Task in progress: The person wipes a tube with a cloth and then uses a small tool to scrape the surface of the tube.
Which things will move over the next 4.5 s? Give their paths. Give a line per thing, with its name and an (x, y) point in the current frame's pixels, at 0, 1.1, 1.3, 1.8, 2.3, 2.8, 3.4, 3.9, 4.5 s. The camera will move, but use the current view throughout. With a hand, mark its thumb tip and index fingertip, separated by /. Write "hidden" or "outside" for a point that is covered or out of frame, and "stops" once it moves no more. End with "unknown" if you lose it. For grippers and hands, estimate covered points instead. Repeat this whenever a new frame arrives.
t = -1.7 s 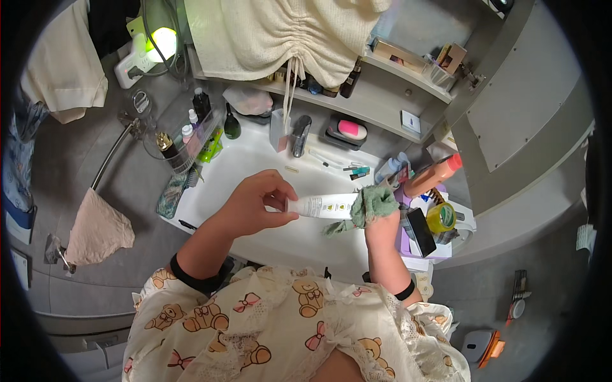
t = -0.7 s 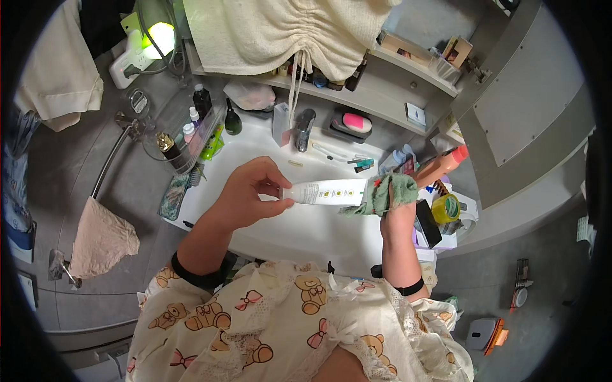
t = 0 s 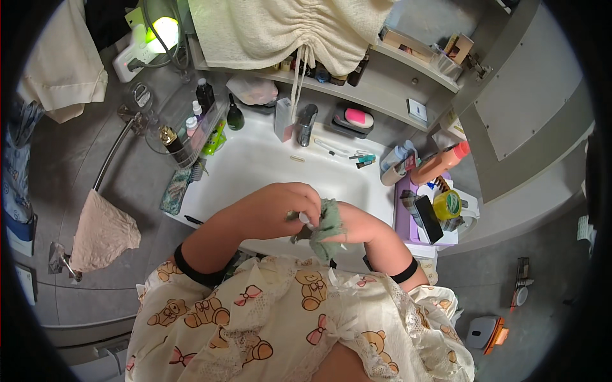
green cloth: (327, 229) (328, 235) (321, 231) (315, 236) (321, 238) (324, 234) (328, 232) (328, 220) (305, 235)
left hand: (297, 225)/(312, 223) (288, 219)/(299, 220) (293, 223)/(305, 223) (290, 229)/(299, 230) (282, 222)/(290, 224) (275, 215)/(282, 214) (280, 209)/(294, 199) (285, 213)/(297, 203) (287, 220)/(297, 211)
right hand: (317, 242)/(306, 223) (322, 250)/(313, 233) (310, 245)/(300, 225) (303, 246)/(295, 227) (309, 251)/(305, 233) (316, 248)/(307, 231) (316, 241)/(309, 226) (319, 238)/(312, 213) (300, 237)/(291, 226)

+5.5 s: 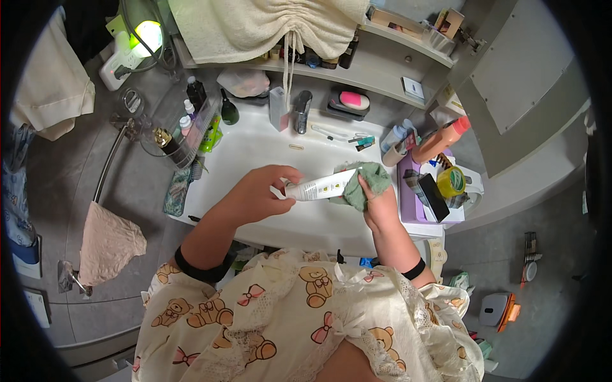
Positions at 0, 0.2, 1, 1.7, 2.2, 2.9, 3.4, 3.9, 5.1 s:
white squeeze tube: (323, 188) (332, 177) (358, 163) (344, 177) (292, 186) (235, 171) (252, 203) (267, 209) (344, 190)
green cloth: (365, 184) (358, 180) (345, 192) (356, 183) (341, 201) (276, 220) (307, 197) (306, 214) (386, 186)
left hand: (291, 202)/(299, 180) (307, 204)/(312, 185) (322, 199)/(325, 175) (317, 208)/(316, 187) (256, 185)/(256, 156) (236, 182)/(249, 169) (242, 216)/(249, 204) (259, 220)/(268, 210) (332, 206)/(338, 193)
right hand: (358, 177)/(358, 167) (364, 171)/(360, 159) (330, 196)/(328, 175) (357, 172)/(356, 162) (328, 194)/(335, 187) (269, 218)/(269, 210) (291, 204)/(300, 180) (300, 212)/(300, 193) (396, 187)/(382, 171)

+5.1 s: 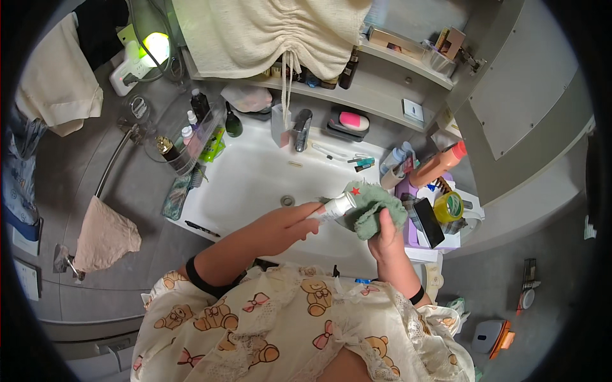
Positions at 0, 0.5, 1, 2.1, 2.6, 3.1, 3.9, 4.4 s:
white squeeze tube: (328, 210) (308, 215) (277, 219) (226, 236) (290, 209) (331, 205) (303, 218) (294, 204)
green cloth: (372, 209) (355, 207) (320, 215) (278, 234) (326, 222) (343, 221) (317, 233) (329, 218)
left hand: (314, 225)/(323, 213) (305, 235)/(313, 200) (270, 239)/(285, 207) (231, 230)/(238, 250) (280, 218)/(290, 222) (314, 227)/(320, 208) (304, 229)/(307, 212) (271, 195)/(273, 180)
right hand: (381, 210)/(370, 194) (350, 216)/(347, 193) (302, 216)/(311, 196) (258, 239)/(265, 206) (313, 215)/(319, 203) (334, 216)/(333, 203) (312, 234)/(305, 224) (322, 220)/(320, 211)

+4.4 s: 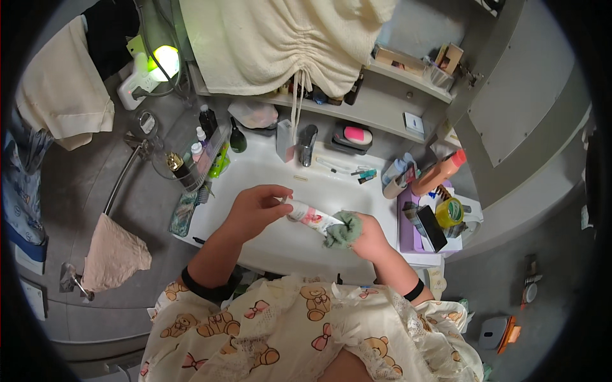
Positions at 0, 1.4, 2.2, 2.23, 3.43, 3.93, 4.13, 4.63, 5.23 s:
white squeeze tube: (313, 218) (288, 200) (379, 131) (380, 129) (368, 94) stops
green cloth: (343, 230) (272, 233) (277, 192) (276, 195) (242, 215) (243, 213) (240, 213) (236, 215) (235, 219)
left hand: (289, 211)/(290, 196) (280, 232)/(292, 225) (275, 205)/(280, 196) (275, 207)/(280, 199) (240, 221)/(244, 218) (240, 220)/(245, 216) (239, 219)/(243, 216) (236, 220)/(241, 217) (233, 223)/(238, 221)
right hand: (337, 232)/(334, 223) (302, 225)/(313, 202) (365, 144)/(370, 141) (368, 138)/(373, 136) (362, 103)/(370, 98) (346, 118)/(353, 104) (344, 118)/(353, 104) (344, 115)/(353, 106) (365, 109)/(369, 99)

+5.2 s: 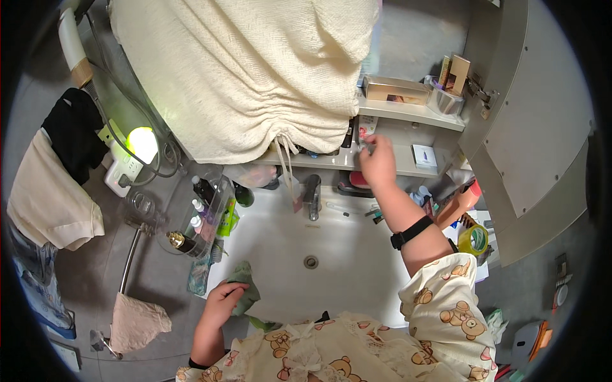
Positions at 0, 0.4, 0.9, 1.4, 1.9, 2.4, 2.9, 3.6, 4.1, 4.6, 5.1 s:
green cloth: (243, 287) (242, 287) (242, 288) (239, 288) (254, 284) (287, 275) (289, 277) (282, 277) stops
left hand: (241, 291)/(246, 288) (242, 292)/(246, 288) (241, 293)/(246, 290) (238, 292)/(243, 289) (253, 293)/(258, 287) (283, 286)/(291, 276) (286, 287)/(292, 277) (279, 289)/(284, 279) (277, 288)/(283, 278) stops
right hand: (365, 151)/(369, 138) (366, 148)/(371, 137) (367, 145)/(370, 135) (371, 145)/(375, 134) (389, 255)/(387, 252) (379, 286)/(382, 278) (382, 225)/(383, 208) (383, 212)/(380, 202) (373, 214)/(374, 211) stops

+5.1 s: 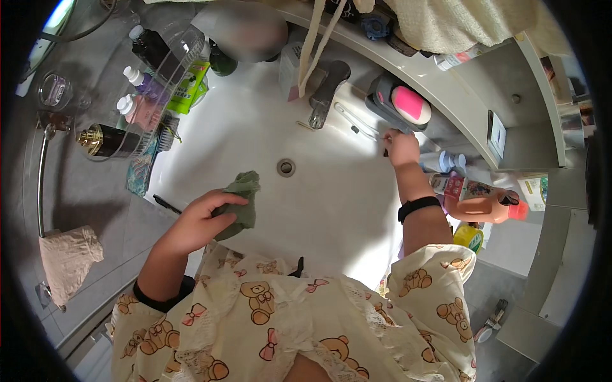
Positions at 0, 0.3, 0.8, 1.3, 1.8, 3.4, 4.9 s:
green cloth: (240, 202) (243, 203) (249, 194) (237, 221) (234, 239) (216, 305) (226, 303)
small flat metal tool: (382, 138) (375, 145) (259, 228) (227, 257) (199, 308) (187, 299) (182, 294)
left hand: (233, 219)/(243, 204) (242, 223)/(250, 206) (249, 230)/(255, 208) (234, 241)/(239, 233) (215, 276)/(223, 268) (207, 266)/(221, 262) (201, 254)/(213, 248)
right hand: (387, 142)/(390, 139) (378, 146)/(379, 146) (312, 201)/(313, 202) (272, 249)/(316, 195) (238, 240)/(271, 195) (213, 298)/(220, 297) (219, 296)/(233, 293)

